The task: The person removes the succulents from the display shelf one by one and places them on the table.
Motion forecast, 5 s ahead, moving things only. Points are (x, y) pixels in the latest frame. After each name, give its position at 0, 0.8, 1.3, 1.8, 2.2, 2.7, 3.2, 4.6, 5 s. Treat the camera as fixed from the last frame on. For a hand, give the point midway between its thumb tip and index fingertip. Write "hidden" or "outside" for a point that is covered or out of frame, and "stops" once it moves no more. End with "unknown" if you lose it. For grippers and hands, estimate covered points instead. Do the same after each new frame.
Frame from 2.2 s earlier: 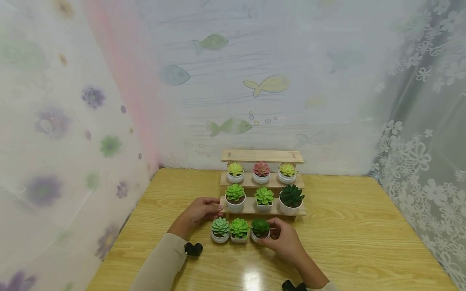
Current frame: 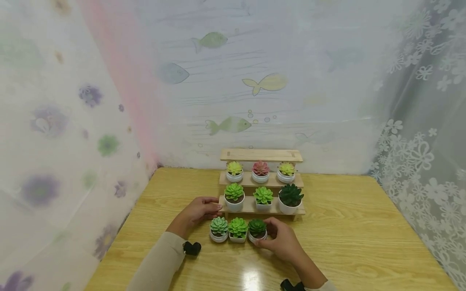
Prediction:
right hand: (255, 233) (261, 226) (268, 213) (280, 188) (288, 174) (288, 168) stops

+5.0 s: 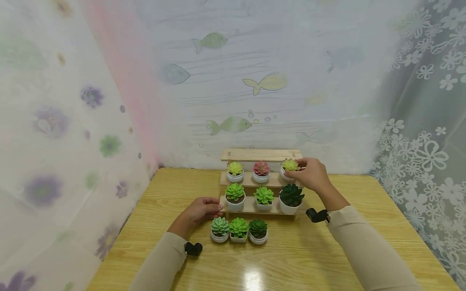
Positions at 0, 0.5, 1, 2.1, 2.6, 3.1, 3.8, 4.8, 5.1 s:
yellow succulent with reddish tips in white pot: (289, 168) (294, 168) (298, 176) (291, 213) (286, 222) (283, 227) (279, 231) stops
right hand: (288, 168) (292, 166) (296, 175) (289, 210) (283, 220) (280, 225) (276, 230) stops

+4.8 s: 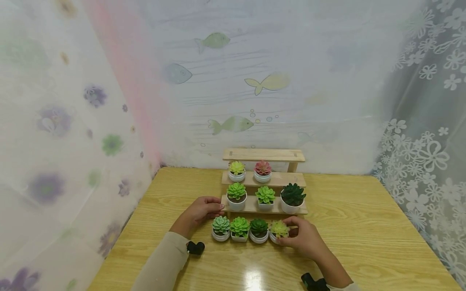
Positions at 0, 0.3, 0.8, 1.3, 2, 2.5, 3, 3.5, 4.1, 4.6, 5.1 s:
right hand: (276, 232) (276, 231) (276, 232) (278, 229) (278, 228) (279, 228) (282, 218) (283, 199) (275, 176) (267, 168) (263, 169)

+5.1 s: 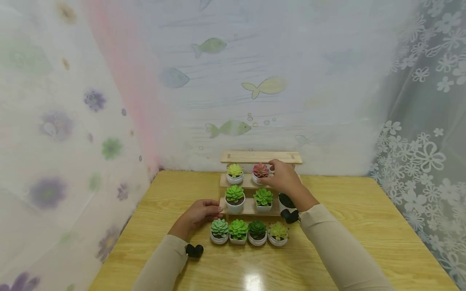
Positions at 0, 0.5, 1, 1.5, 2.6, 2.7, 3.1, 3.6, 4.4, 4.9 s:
pink succulent in white pot: (261, 173) (261, 173) (261, 172) (263, 171) (280, 188) (282, 190) (288, 202) (297, 218) (302, 232) (302, 237)
right hand: (260, 171) (258, 175) (258, 176) (259, 174) (276, 188) (278, 191) (285, 200) (293, 216) (297, 231) (297, 235)

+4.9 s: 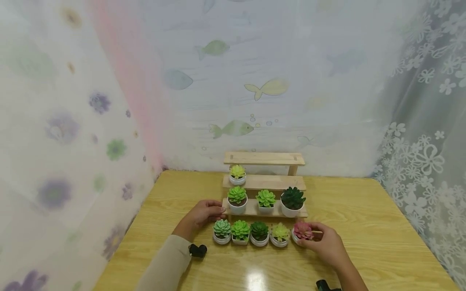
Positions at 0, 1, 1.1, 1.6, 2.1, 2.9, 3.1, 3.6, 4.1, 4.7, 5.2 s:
right hand: (298, 232) (298, 233) (298, 233) (298, 232) (300, 226) (289, 199) (277, 194) (271, 188) (255, 179) (241, 173) (236, 174)

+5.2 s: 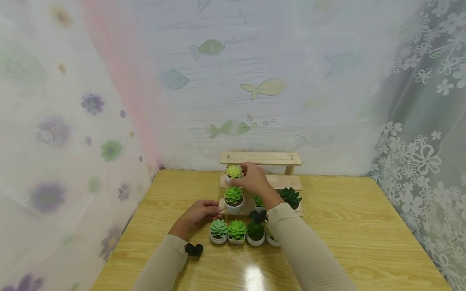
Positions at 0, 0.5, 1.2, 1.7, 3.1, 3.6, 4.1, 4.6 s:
pale yellow-green succulent in white pot: (234, 174) (233, 173) (233, 172) (240, 171) (282, 198) (297, 207) (314, 216) (322, 222)
right hand: (232, 173) (232, 174) (232, 171) (238, 171) (280, 197) (296, 206) (310, 215) (318, 222)

